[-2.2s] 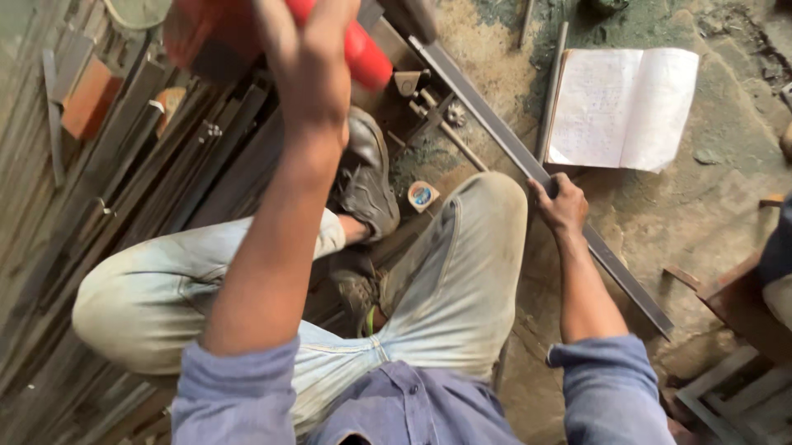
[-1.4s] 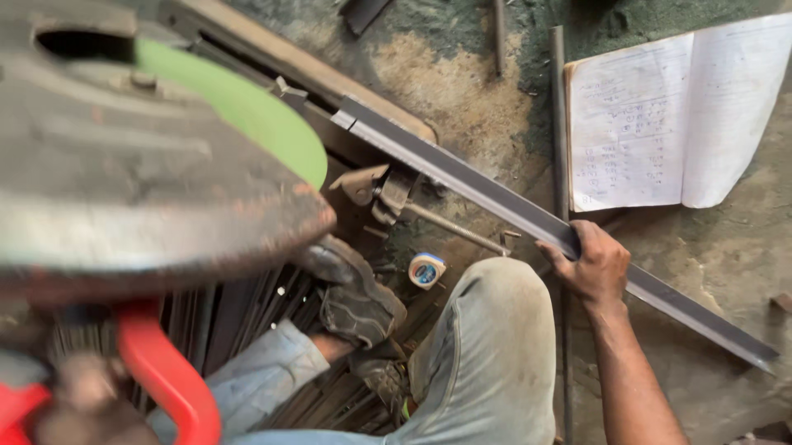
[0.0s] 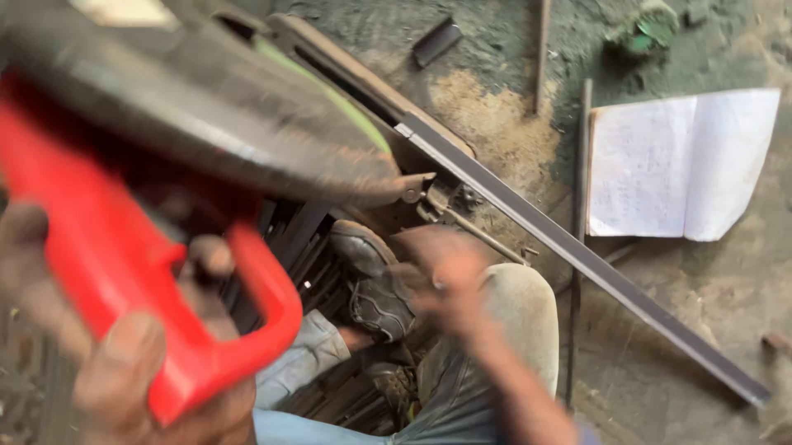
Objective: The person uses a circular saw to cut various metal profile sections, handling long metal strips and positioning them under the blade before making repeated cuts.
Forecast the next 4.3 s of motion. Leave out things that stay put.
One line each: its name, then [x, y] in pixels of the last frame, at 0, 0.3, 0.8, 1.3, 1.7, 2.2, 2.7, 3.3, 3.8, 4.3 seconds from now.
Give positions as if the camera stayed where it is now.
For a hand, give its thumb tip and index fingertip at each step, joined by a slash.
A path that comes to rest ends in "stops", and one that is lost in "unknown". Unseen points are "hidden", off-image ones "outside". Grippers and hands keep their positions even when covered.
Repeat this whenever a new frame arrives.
red-handled chop saw: [173, 155] [202, 192] [226, 160] [243, 148] [223, 169] [282, 128] [312, 107] [283, 120] [279, 185] [280, 220]
long steel angle bar: [575, 253] [588, 257] [590, 245] [589, 240] [589, 245] [579, 243] [570, 249] [570, 229] [590, 231] [608, 219]
left hand: [194, 236]/[133, 171] [239, 242]/[184, 188] [261, 255]/[203, 202] [270, 264]/[218, 207] [213, 316]/[218, 280] [363, 301]/[305, 289] [387, 286]/[319, 242] [393, 275]/[332, 232] [401, 270]/[356, 233] [414, 265]/[365, 233]
right hand: [397, 276]/[404, 246] [545, 248]/[567, 211] [538, 239]/[557, 201] [534, 232]/[556, 195] [531, 231]/[554, 196] [526, 231]/[547, 199] [518, 228]/[539, 201] [522, 214]/[548, 209] [522, 205]/[555, 200] [533, 197]/[568, 190]

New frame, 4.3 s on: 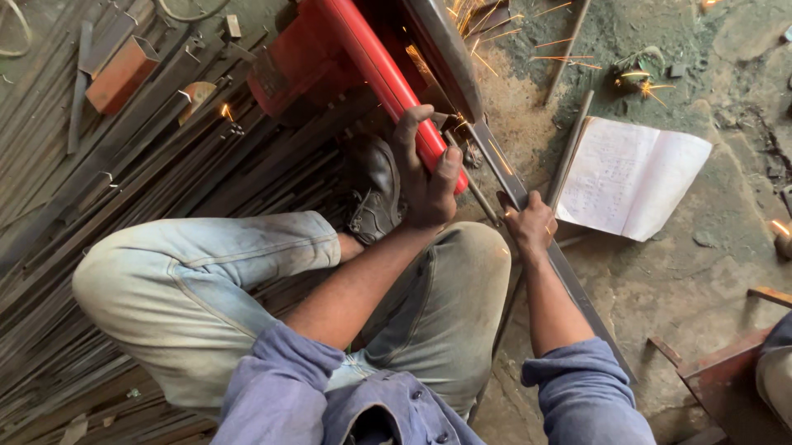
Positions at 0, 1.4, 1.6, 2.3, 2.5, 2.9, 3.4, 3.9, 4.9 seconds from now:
red-handled chop saw: [365, 62] [369, 43] [372, 46] [377, 34] [380, 29] [327, 2] outside outside outside
long steel angle bar: [544, 241] [554, 244] [556, 245] [559, 253] [560, 254] [549, 233] [554, 223] [553, 223] [552, 238]
left hand: [451, 155]/[425, 112] [461, 160]/[434, 119] [463, 162]/[436, 121] [471, 159]/[445, 118] [469, 149]/[442, 104] outside outside outside outside
right hand: [500, 201]/[526, 208] [506, 199]/[532, 210] [508, 201]/[532, 208] [508, 199]/[532, 209] [509, 197]/[534, 208] [518, 196]/[536, 194] [532, 203]/[547, 203] [533, 202]/[544, 196] [527, 217]/[552, 207]

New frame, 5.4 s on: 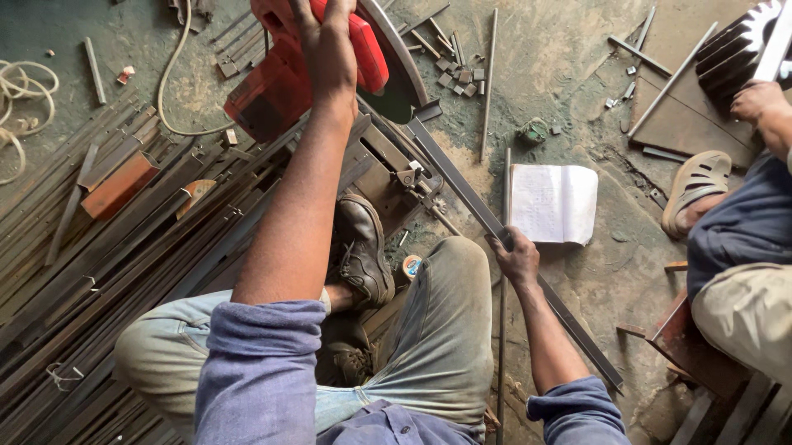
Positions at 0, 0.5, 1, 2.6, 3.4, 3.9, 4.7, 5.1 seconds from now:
red-handled chop saw: [324, 62] [325, 58] [331, 63] hidden hidden hidden [344, 41] [335, 38]
long steel angle bar: [514, 251] [516, 250] [563, 240] [529, 286] [505, 265] [506, 250] [508, 280] [505, 275]
left hand: outside [337, 6]/outside [337, 29]/[321, 11] unknown
right hand: [490, 238]/[504, 228] [495, 237]/[506, 229] [561, 233]/[567, 225] [587, 303]/[565, 295] [544, 282]/[527, 294] [440, 199]/[441, 190] [420, 185]/[427, 177] [471, 245]/[480, 235]

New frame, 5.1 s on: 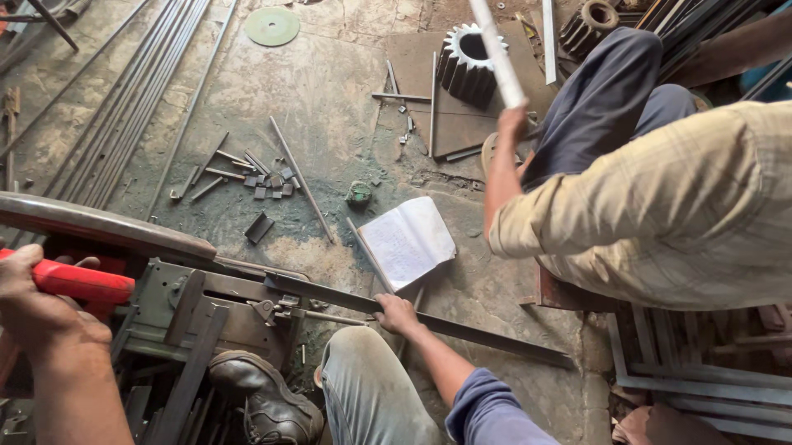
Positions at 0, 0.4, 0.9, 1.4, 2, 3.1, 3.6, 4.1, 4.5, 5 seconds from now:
red-handled chop saw: [77, 262] [81, 266] [73, 269] [73, 267] [76, 267] [70, 277] [74, 317] [103, 318] [136, 309] [159, 301]
long steel angle bar: [417, 318] [418, 321] [415, 322] [414, 325] [414, 327] [400, 301] [387, 290] [398, 297] [403, 308] [410, 308]
left hand: [35, 256]/[31, 251] [45, 262]/[13, 247] [46, 262]/[8, 249] [40, 265]/[1, 248] [45, 257]/[12, 247] [47, 264]/[9, 249] [46, 267]/[61, 260] [153, 278]/[108, 267] [209, 293]/[163, 283] [224, 300]/[181, 290]
right hand: [373, 315]/[374, 299] [379, 315]/[378, 305] [378, 315]/[374, 303] [373, 322]/[371, 303] [372, 326]/[366, 308] [361, 301]/[357, 289] [362, 303]/[357, 278] [360, 302]/[357, 281] [356, 307]/[352, 284] [358, 311]/[352, 288]

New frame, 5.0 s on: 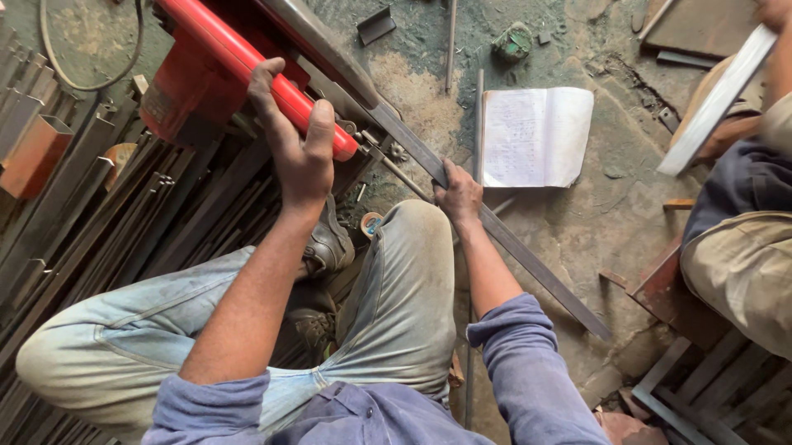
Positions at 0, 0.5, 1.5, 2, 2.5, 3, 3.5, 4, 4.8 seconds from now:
red-handled chop saw: [254, 68] [255, 63] [273, 62] [273, 61] [268, 63] [267, 65] [261, 64] stops
long steel angle bar: [485, 216] [484, 220] [486, 232] [490, 237] [485, 240] [482, 241] stops
left hand: [322, 110]/[281, 67] [329, 117]/[282, 63] [330, 128]/[292, 82] [334, 135]/[294, 85] [331, 135]/[290, 84] [329, 135]/[288, 83] stops
right hand: [434, 184]/[443, 159] [435, 186]/[442, 163] [439, 192]/[446, 175] [439, 196]/[447, 182] [438, 198]/[444, 185] stops

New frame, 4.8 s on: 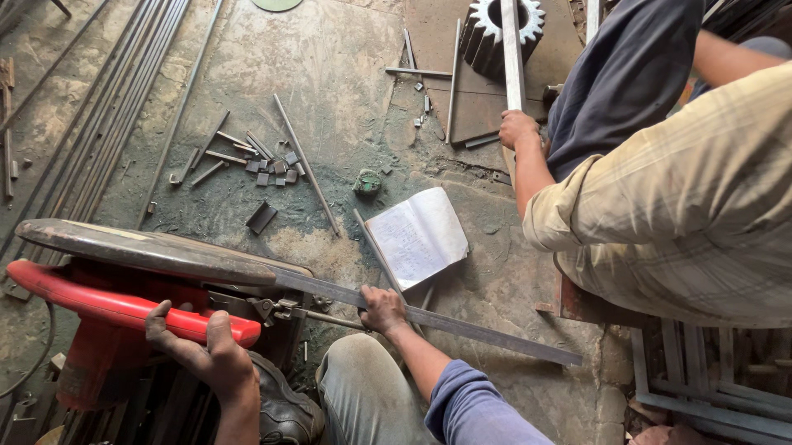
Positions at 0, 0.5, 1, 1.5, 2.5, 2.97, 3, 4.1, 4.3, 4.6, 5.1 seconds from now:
red-handled chop saw: [139, 299] [140, 299] [138, 297] [134, 287] [159, 309] [156, 302] [157, 301] [147, 289] stops
left hand: [221, 321]/[168, 302] [221, 322]/[168, 302] [220, 325]/[167, 306] [227, 317]/[175, 304] [231, 311]/[184, 297] [230, 312]/[183, 298] [230, 312]/[183, 298] [236, 308]/[191, 296] [237, 306]/[193, 297] [238, 306]/[196, 297] [243, 308]/[200, 298]

